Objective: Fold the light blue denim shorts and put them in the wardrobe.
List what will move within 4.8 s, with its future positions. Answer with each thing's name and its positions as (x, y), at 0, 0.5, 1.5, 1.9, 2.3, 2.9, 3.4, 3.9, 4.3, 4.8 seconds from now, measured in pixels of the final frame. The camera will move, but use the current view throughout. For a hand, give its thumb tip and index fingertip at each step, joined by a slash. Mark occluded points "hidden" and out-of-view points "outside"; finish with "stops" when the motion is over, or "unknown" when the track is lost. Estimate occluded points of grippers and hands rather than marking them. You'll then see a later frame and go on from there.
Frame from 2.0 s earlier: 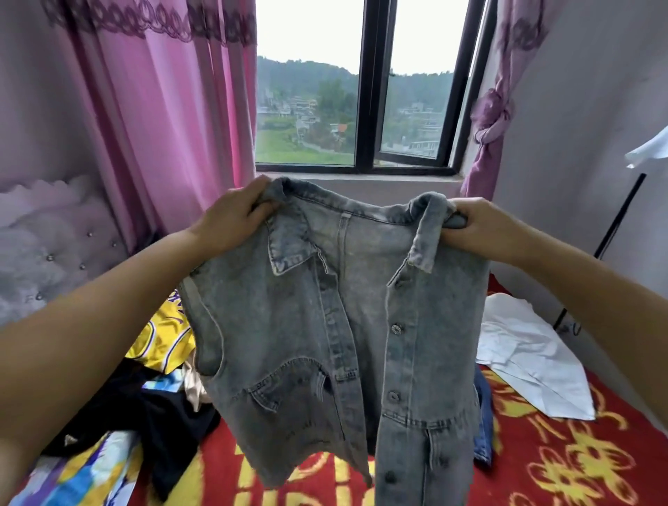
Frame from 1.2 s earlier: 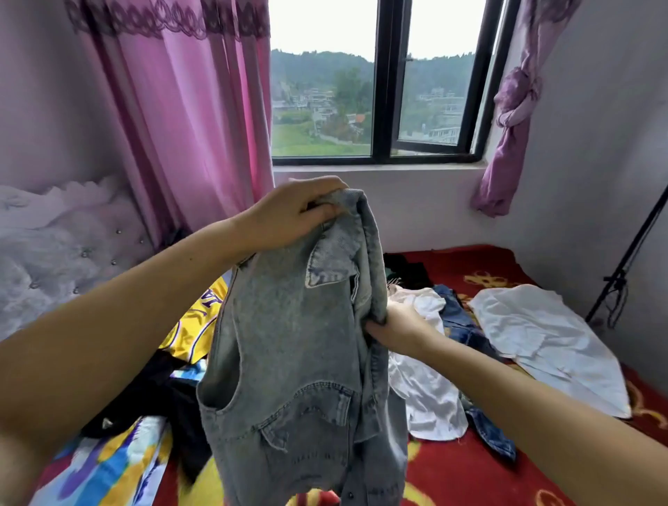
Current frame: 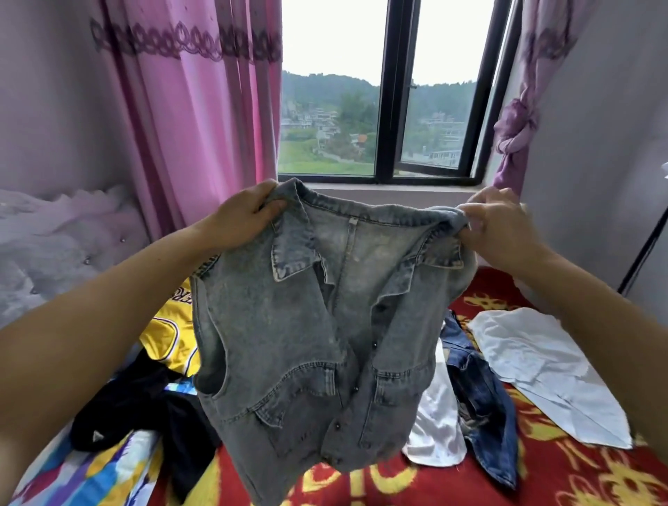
light blue denim vest: (324, 329) (355, 349) (406, 353) (391, 376) (353, 303) outside outside (353, 505) (352, 501) outside
left hand: (284, 201)/(281, 205) (278, 223)/(286, 221) (361, 268)/(385, 226) (340, 266)/(350, 257) (298, 193)/(312, 185) outside outside outside outside outside
right hand: (455, 228)/(452, 223) (429, 227)/(454, 234) (411, 260)/(388, 257) (433, 311)/(434, 311) (405, 235)/(398, 234) outside outside outside outside outside

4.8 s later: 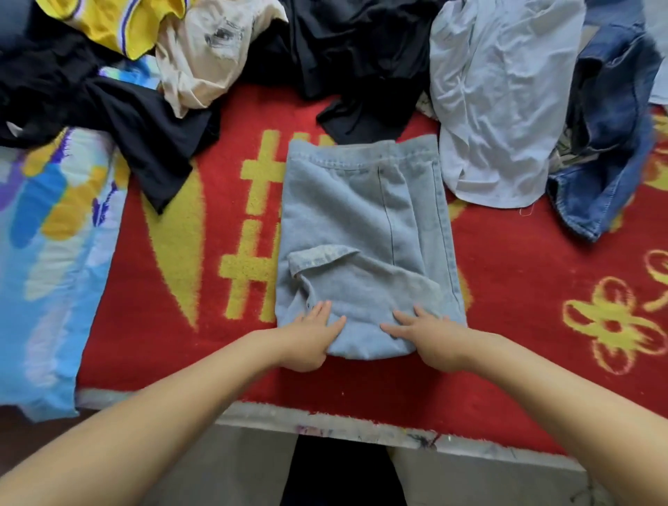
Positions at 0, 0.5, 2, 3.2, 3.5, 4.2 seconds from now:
light blue denim vest: (367, 250) (368, 269) (363, 256) (362, 247) (336, 226) outside
left hand: (311, 346)/(339, 314) (314, 248)/(314, 240) (332, 197)/(320, 169) (313, 284)/(340, 242) (268, 266)/(309, 209) outside
right hand: (427, 338)/(378, 322) (419, 246)/(410, 233) (411, 210)/(414, 184) (403, 276)/(377, 246) (406, 249)/(363, 207) outside

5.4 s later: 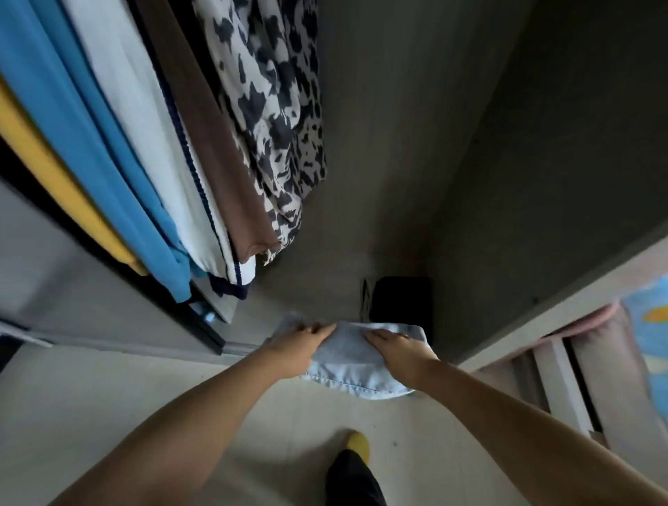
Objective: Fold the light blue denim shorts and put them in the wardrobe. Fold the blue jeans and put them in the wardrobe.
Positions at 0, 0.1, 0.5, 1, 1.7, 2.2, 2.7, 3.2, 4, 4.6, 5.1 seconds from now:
light blue denim vest: (353, 357) (344, 333) (328, 299) (334, 298) (331, 306) (337, 311) (337, 311) (337, 311) hidden hidden hidden
left hand: (305, 350)/(332, 317) (303, 338)/(327, 304) (301, 300)/(316, 282) (314, 304)/(322, 290) (312, 327)/(319, 306) (340, 271)/(341, 266) (369, 224)/(369, 220) (465, 265)/(463, 265) outside unknown
right hand: (387, 352)/(363, 323) (382, 331)/(356, 305) (353, 297)/(339, 281) (346, 309)/(341, 294) (338, 325)/(341, 310) (356, 267)/(362, 270) (392, 231)/(398, 241) (508, 303)/(513, 318) unknown

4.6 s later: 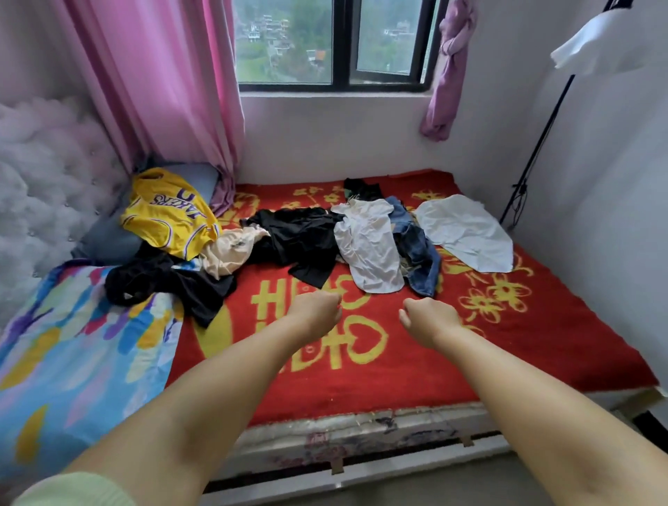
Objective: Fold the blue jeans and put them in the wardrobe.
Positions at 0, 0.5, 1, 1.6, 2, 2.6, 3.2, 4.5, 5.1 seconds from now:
blue jeans: (415, 248) (415, 248) (415, 248) (414, 245) (418, 246) (397, 262) (400, 271) (364, 297) (366, 270)
left hand: (336, 302)/(332, 302) (385, 267)/(378, 270) (434, 274)/(429, 276) (423, 296)/(424, 292) (411, 299)/(412, 302) (329, 319)/(334, 323) (392, 261)/(377, 248) (344, 323)/(340, 316) (346, 255)/(342, 245)
right hand: (400, 307)/(412, 316) (437, 273)/(443, 281) (456, 261)/(456, 267) (438, 282)/(436, 281) (432, 293)/(429, 288) (374, 311)/(374, 316) (405, 249)/(399, 232) (359, 300)/(360, 303) (374, 221)/(372, 224)

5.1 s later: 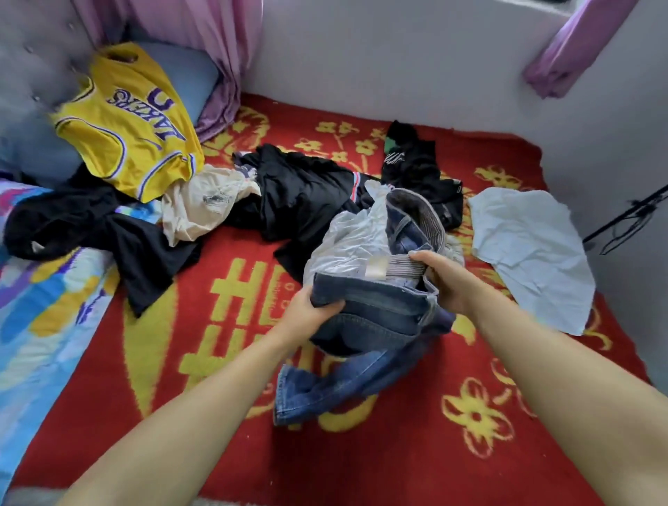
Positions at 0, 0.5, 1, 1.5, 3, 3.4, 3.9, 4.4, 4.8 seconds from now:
blue jeans: (371, 323) (424, 83) outside hidden (392, 360) (388, 365) (456, 396) (470, 380) (426, 377)
left hand: (341, 305)/(339, 285) outside unknown
right hand: (407, 257)/(402, 265) outside unknown

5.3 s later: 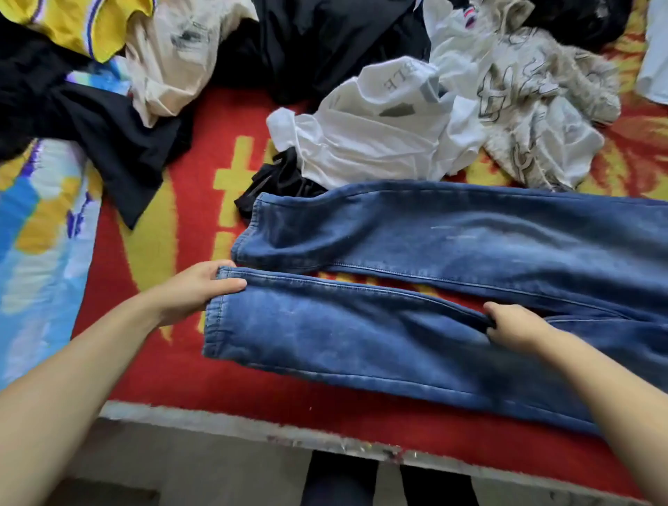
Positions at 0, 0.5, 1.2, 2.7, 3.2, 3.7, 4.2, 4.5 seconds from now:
blue jeans: (470, 292) (477, 290) (499, 294) (482, 299) (468, 292) (491, 363) (498, 378) (544, 377)
left hand: (249, 287)/(243, 289) (229, 274)/(227, 257) (321, 280)/(313, 268) (279, 239)/(290, 229) (272, 216)/(274, 205) (228, 377)/(244, 359) (475, 371)/(474, 366) (584, 403)/(604, 357)
right hand: (490, 331)/(488, 326) (480, 316)/(477, 315) (449, 360)/(453, 351) (464, 246)/(453, 238) (507, 230)/(507, 215) (485, 418)/(461, 402) outside outside

